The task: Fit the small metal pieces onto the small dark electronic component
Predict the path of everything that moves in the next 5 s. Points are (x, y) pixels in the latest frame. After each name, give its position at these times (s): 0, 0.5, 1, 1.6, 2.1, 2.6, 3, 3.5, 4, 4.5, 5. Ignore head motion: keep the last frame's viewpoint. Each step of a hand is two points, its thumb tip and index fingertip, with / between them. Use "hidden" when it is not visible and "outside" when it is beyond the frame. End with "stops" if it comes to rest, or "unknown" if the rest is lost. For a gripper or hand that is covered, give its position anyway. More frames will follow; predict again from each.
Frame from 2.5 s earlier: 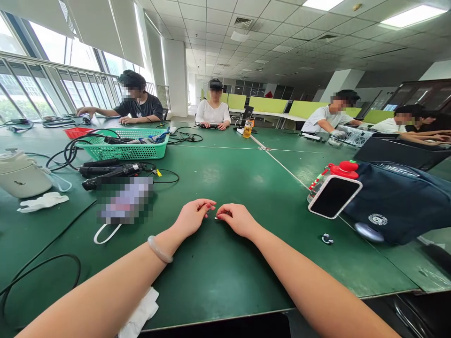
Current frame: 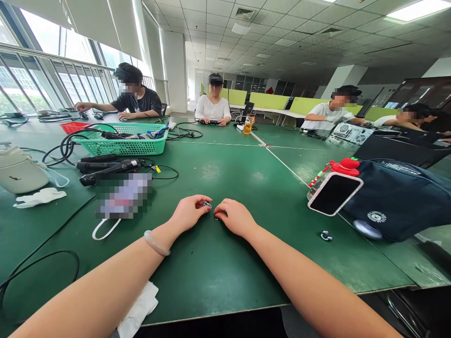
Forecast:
small dark electronic component: (206, 205) (211, 206) (212, 205) (211, 203) (211, 204) (212, 209) (213, 210) (214, 213) (213, 214) (212, 211) (211, 210)
left hand: (210, 207)/(211, 201) (215, 212)/(210, 207) (216, 210)/(209, 206) (215, 208)/(211, 204) (215, 209)/(210, 204) (216, 216)/(212, 208) (217, 217)/(213, 210) (218, 221)/(215, 213) (218, 221)/(215, 215) (215, 217)/(212, 211) (214, 217)/(210, 210)
right hand: (218, 214)/(215, 215) (218, 207)/(217, 209) (219, 206)/(218, 208) (220, 206)/(215, 205) (220, 213)/(220, 215) (226, 210)/(226, 214) (227, 212)/(227, 216) (220, 213)/(218, 214) stops

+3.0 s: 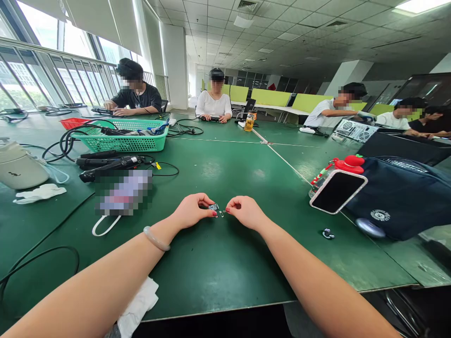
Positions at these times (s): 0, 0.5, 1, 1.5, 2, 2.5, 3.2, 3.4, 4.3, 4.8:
right hand: (227, 210)/(228, 213) (220, 210)/(218, 212) (220, 211)/(217, 214) (221, 213)/(219, 215) (219, 212)/(219, 215) (219, 208)/(216, 212) (222, 211)/(223, 215) (223, 211)/(224, 213) (221, 207)/(219, 210) (220, 208)/(219, 204)

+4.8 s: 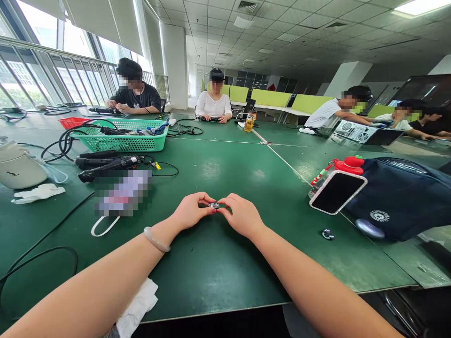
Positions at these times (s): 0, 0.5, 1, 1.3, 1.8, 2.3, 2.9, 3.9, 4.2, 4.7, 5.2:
small dark electronic component: hidden hidden hidden hidden hidden hidden hidden (207, 198) (215, 203) (216, 204) (209, 202)
left hand: (217, 211)/(215, 205) (215, 207)/(219, 202) (163, 192)/(169, 188) (162, 193)/(166, 192) (162, 188)/(167, 183) (177, 190)/(178, 191) (216, 200)/(217, 205) (209, 199)/(214, 193) (217, 209)/(219, 195) (218, 211)/(223, 198) (211, 208)/(216, 200)
right hand: (220, 208)/(219, 204) (211, 211)/(219, 210) (223, 202)/(225, 210) (223, 205)/(225, 213) (223, 206)/(223, 213) (221, 210)/(221, 215) (222, 213)/(218, 208) (220, 208)/(218, 208) (220, 202)/(220, 205) (218, 202)/(220, 206) (227, 216)/(227, 217)

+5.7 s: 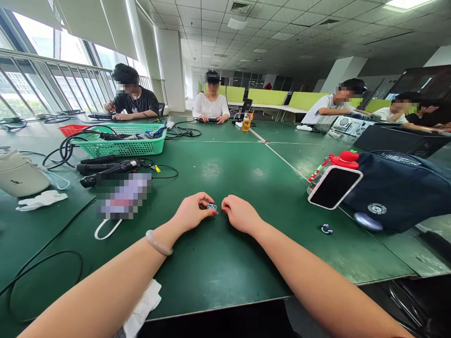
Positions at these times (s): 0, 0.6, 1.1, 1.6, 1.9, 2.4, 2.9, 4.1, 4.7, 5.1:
right hand: (225, 208)/(225, 212) (220, 204)/(219, 207) (219, 205)/(220, 211) (221, 212)/(221, 216) (217, 210)/(217, 212) (219, 205)/(216, 209) (218, 207)/(216, 209) (220, 205)/(217, 205) (220, 215)/(221, 216) (219, 209)/(219, 212)

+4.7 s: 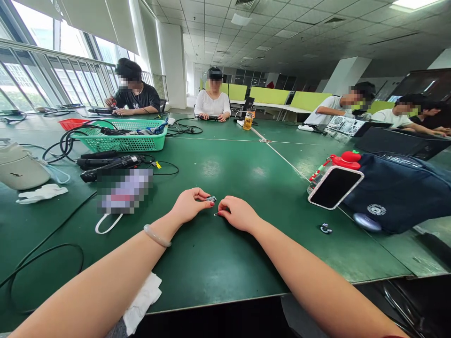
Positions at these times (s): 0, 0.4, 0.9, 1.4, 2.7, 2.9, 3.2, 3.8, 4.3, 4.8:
left hand: (214, 204)/(209, 199) (215, 205)/(210, 200) (215, 207)/(210, 201) (215, 209)/(211, 203) (217, 213)/(211, 207) (217, 214)/(211, 207) (216, 211)/(211, 204) (216, 203)/(217, 197) (168, 186)/(173, 181) (164, 192)/(168, 190)
right hand: (220, 212)/(221, 213) (219, 206)/(219, 209) (226, 209)/(223, 209) (232, 205)/(226, 204) (220, 203)/(217, 206) (219, 204)/(217, 207) (220, 204)/(216, 201) (212, 207)/(216, 205) (219, 203)/(219, 206) (222, 207)/(220, 211)

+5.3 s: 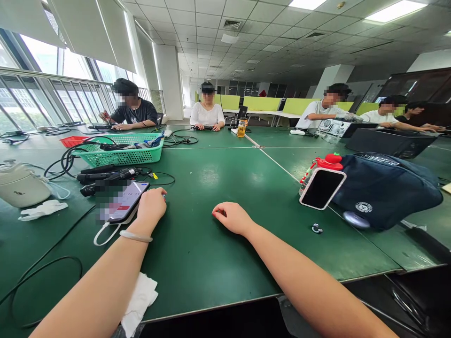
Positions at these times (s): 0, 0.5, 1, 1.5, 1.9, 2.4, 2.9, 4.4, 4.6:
small dark electronic component: hidden (171, 195) (203, 201) (202, 202) (202, 204) (202, 206) (204, 206) stops
left hand: (163, 198)/(165, 194) (175, 198)/(175, 194) (209, 202)/(205, 202) (206, 205)/(206, 202) (206, 206)/(207, 203) (206, 207)/(207, 204) (207, 209)/(210, 205) (209, 216)/(215, 203) (207, 213)/(212, 207)

